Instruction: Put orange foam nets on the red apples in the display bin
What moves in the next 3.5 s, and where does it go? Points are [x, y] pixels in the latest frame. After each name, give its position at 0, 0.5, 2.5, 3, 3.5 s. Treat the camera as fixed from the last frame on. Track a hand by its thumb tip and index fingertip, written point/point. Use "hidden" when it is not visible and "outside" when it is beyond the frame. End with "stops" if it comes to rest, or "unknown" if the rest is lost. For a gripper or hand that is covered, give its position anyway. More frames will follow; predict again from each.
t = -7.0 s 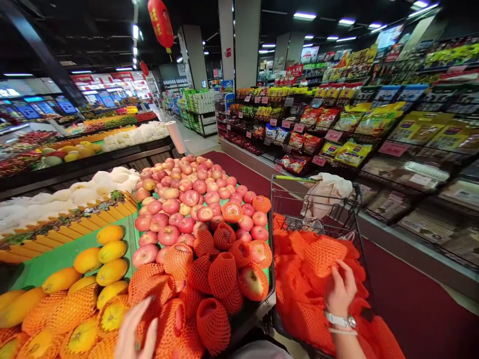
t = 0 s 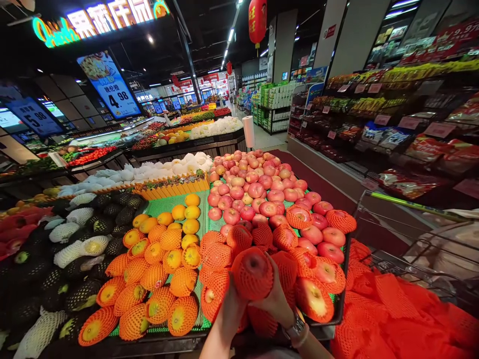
orange foam net: [252, 275] [251, 271] hidden [211, 221] [215, 220]
red apple: [253, 269] [251, 271] hidden [211, 221] [215, 219]
right hand: [248, 302]/[262, 255] [264, 287]/[255, 251] unknown

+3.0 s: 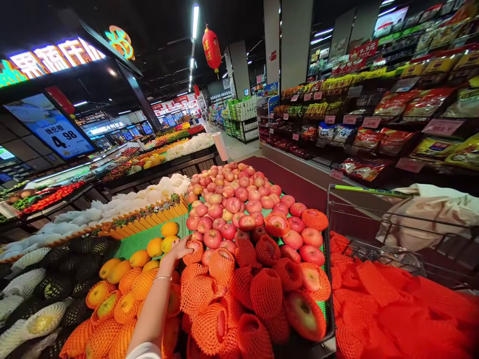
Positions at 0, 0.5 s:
left hand: [194, 249]/[191, 243] [206, 262]/[212, 265]

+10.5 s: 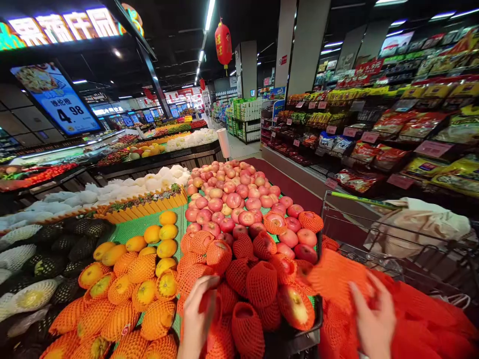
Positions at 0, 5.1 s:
red apple: [225, 238] [232, 290]
left hand: [211, 287]/[217, 280] [226, 298]/[233, 286]

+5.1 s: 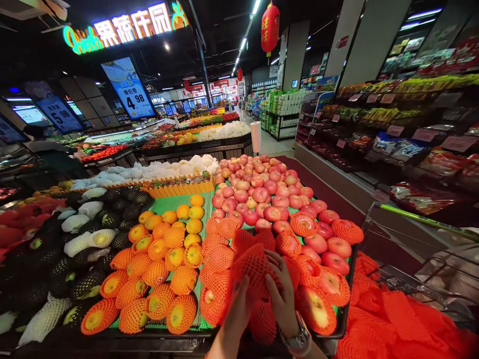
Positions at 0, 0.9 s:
left hand: [247, 275]/[254, 269] [259, 283]/[241, 252]
right hand: [266, 272]/[260, 263] [288, 260]/[276, 241]

